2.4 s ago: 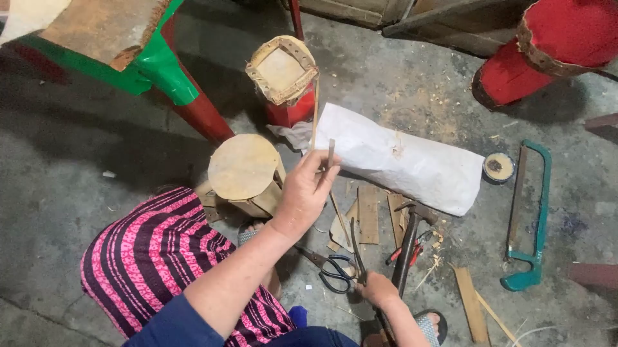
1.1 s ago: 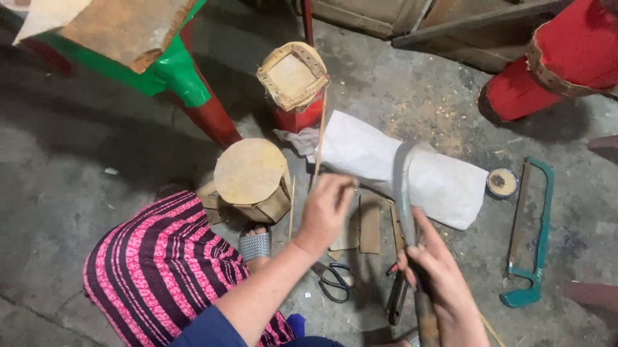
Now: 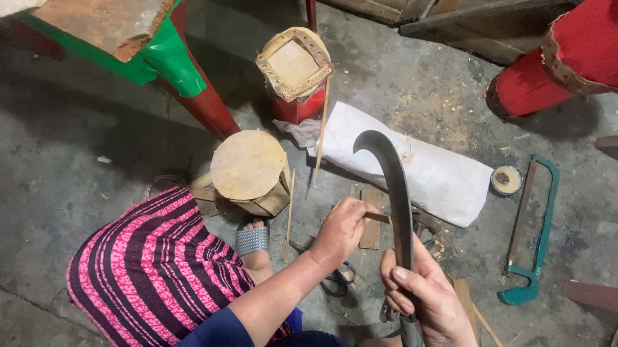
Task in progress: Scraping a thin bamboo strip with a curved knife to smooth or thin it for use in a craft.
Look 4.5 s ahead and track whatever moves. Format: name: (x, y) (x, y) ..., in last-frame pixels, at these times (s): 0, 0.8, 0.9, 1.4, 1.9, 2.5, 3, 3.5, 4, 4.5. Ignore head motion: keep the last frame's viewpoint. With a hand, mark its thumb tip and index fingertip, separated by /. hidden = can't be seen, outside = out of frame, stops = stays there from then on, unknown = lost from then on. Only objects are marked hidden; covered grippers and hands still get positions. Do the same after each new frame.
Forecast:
curved knife with wooden handle: (402, 227) (406, 228) (405, 226) (409, 226) (412, 228) (406, 225) (411, 223) (412, 226) (447, 225) (480, 233)
thin bamboo strip: (371, 216) (375, 217) (375, 217) (377, 220) (381, 223) (376, 219) (378, 215) (376, 215) (398, 228) (417, 248)
left hand: (364, 219)/(374, 215) (364, 220)/(376, 215) (365, 220)/(377, 215) (357, 226)/(381, 217) (360, 230)/(384, 219) (372, 223)/(378, 220) (372, 223)/(381, 201) (376, 219)/(388, 197) (396, 233)/(401, 235) (413, 256)/(410, 269)
right hand: (394, 269)/(387, 221) (398, 272)/(389, 224) (396, 270)/(389, 222) (396, 279)/(389, 232) (397, 281)/(387, 251) (388, 268)/(386, 246) (394, 256)/(407, 211) (392, 257)/(387, 244) (422, 281)/(411, 255) (449, 294)/(446, 234)

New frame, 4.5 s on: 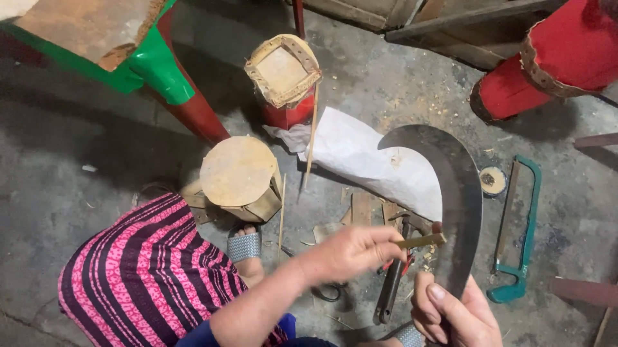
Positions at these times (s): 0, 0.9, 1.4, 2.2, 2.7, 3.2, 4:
curved knife with wooden handle: (462, 227) (497, 226) (413, 231) (399, 233) stops
thin bamboo strip: (404, 244) (387, 223) (377, 230) (377, 230) (374, 226) (375, 228) (378, 228)
left hand: (400, 252)/(398, 265) (380, 235)/(398, 218) (370, 232)/(383, 224) (370, 232)/(382, 229) (363, 233)/(380, 225) (366, 233)/(382, 225) (373, 235)/(389, 229)
right hand: (434, 286)/(431, 229) (459, 287)/(469, 232) (395, 277)/(390, 300) (384, 273)/(380, 291) (380, 269)/(377, 288) (381, 269)/(379, 292) (386, 270)/(378, 261)

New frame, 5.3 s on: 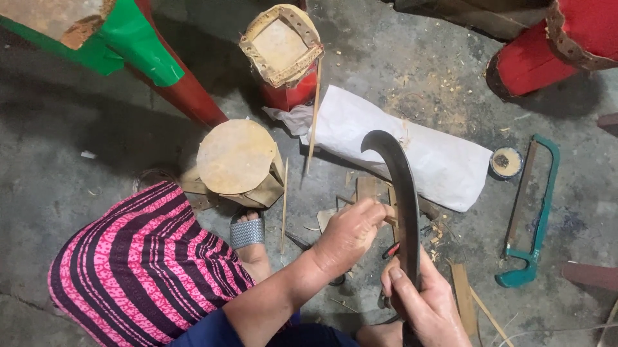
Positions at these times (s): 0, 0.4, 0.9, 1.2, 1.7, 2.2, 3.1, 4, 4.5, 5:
curved knife with wooden handle: (408, 225) (408, 225) (416, 227) (416, 223) (387, 230) (397, 234) (400, 229) (361, 224) (361, 230) (364, 223)
thin bamboo strip: (386, 218) (387, 217) (387, 219) (377, 209) (372, 204) (399, 206) (391, 193) (350, 185) (349, 191) (369, 179)
left hand: (378, 222)/(394, 216) (381, 225)/(396, 217) (376, 219)/(386, 213) (344, 208)/(361, 187) (382, 203)/(363, 223) (411, 209)/(378, 223) (374, 192)/(365, 211) (335, 177)/(328, 202) (324, 177)/(314, 195) (374, 195)/(364, 169)
right hand: (393, 266)/(390, 287) (393, 264)/(387, 262) (400, 265)/(391, 254) (400, 246)/(396, 263) (378, 247)/(386, 204) (386, 247)/(381, 215) (389, 234)/(398, 191) (350, 225)/(358, 186) (355, 228)/(359, 194) (358, 217)/(363, 187)

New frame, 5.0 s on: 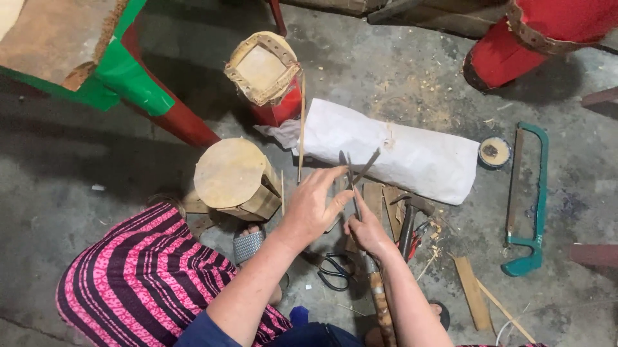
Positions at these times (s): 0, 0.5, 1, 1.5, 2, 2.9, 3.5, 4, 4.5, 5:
curved knife with wooden handle: (360, 224) (405, 189) (410, 168) (412, 170) (420, 161) (422, 164) (410, 176) (403, 179) (404, 163) (365, 259)
thin bamboo strip: (355, 179) (425, 141) (426, 119) (439, 116) (475, 93) (493, 94) (447, 106) (456, 91) (480, 125) (366, 192)
left hand: (354, 191)/(345, 169) (342, 175)/(328, 140) (345, 176)/(335, 144) (344, 177)/(338, 147) (346, 181)/(341, 150) (352, 181)/(350, 154) (350, 182)/(351, 157) (354, 183)/(356, 160) (346, 165)/(345, 142) (355, 199)/(373, 171)
right hand: (353, 219)/(355, 189) (393, 184)/(400, 151) (395, 161)/(406, 134) (399, 166)/(409, 133) (408, 156)/(400, 138) (410, 159)/(408, 146) (403, 171)/(397, 165) (394, 168)/(403, 139) (394, 166)/(380, 183) (353, 235)/(350, 229)

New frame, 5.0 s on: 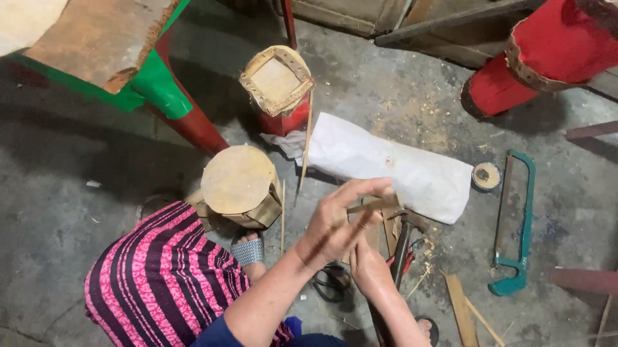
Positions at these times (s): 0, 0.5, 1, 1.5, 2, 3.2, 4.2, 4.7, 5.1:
curved knife with wooden handle: (363, 270) (345, 261) (348, 253) (354, 254) (342, 259) (359, 270) (382, 297) stops
thin bamboo strip: (372, 205) (277, 155) (267, 128) (335, 141) (256, 102) (279, 139) (457, 206) (424, 260) (361, 203)
thin bamboo strip: hidden hidden hidden hidden hidden hidden (290, 179) (289, 199) (289, 199)
left hand: (372, 212)/(388, 187) (267, 126)/(300, 147) (230, 64)/(253, 90) (325, 128)/(344, 159) (196, 14)/(225, 40) (175, 66)/(187, 66) (266, 143)/(263, 148) (415, 262)/(431, 235) (368, 199)/(378, 198)
right hand: (352, 246)/(349, 240) (344, 272)/(345, 247) (351, 278)/(355, 245) (353, 269)/(356, 240) (344, 282)/(342, 248) (351, 260)/(360, 248) (484, 252)/(487, 241) (427, 266)/(432, 244) (390, 245)/(401, 225)

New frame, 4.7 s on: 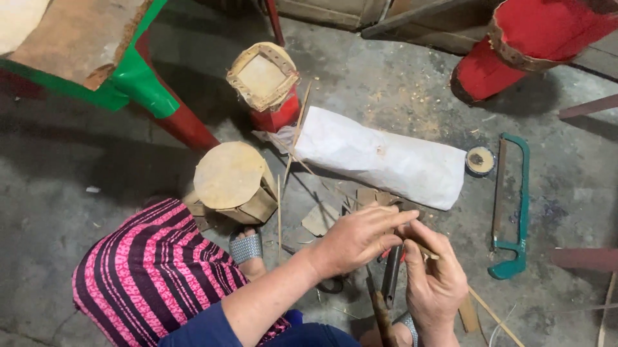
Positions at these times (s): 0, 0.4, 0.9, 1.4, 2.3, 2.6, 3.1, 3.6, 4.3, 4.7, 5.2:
curved knife with wooden handle: (371, 284) (371, 284) (372, 239) (392, 212) (386, 205) (390, 203) (392, 205) stops
thin bamboo strip: (408, 239) (345, 188) (336, 184) (347, 205) (350, 201) (352, 200) (359, 205) (360, 204) (366, 209) stops
left hand: (399, 242)/(414, 214) (351, 183)/(362, 182) (332, 177)/(342, 200) (365, 200)/(360, 221) (375, 198)/(357, 215) (378, 198)/(369, 218) (381, 201)/(383, 218) (385, 205)/(382, 222) (379, 200)/(376, 224) (376, 199)/(373, 222) (376, 202)/(382, 218)
right hand: (410, 244)/(414, 222) (381, 230)/(392, 211) (361, 231)/(363, 227) (388, 245)/(384, 229) (382, 243)/(378, 227) (384, 243)/(385, 244) (384, 248)/(390, 255) (385, 250)/(392, 258) (386, 255)/(387, 240) (386, 252)/(389, 239) (388, 248)/(395, 255)

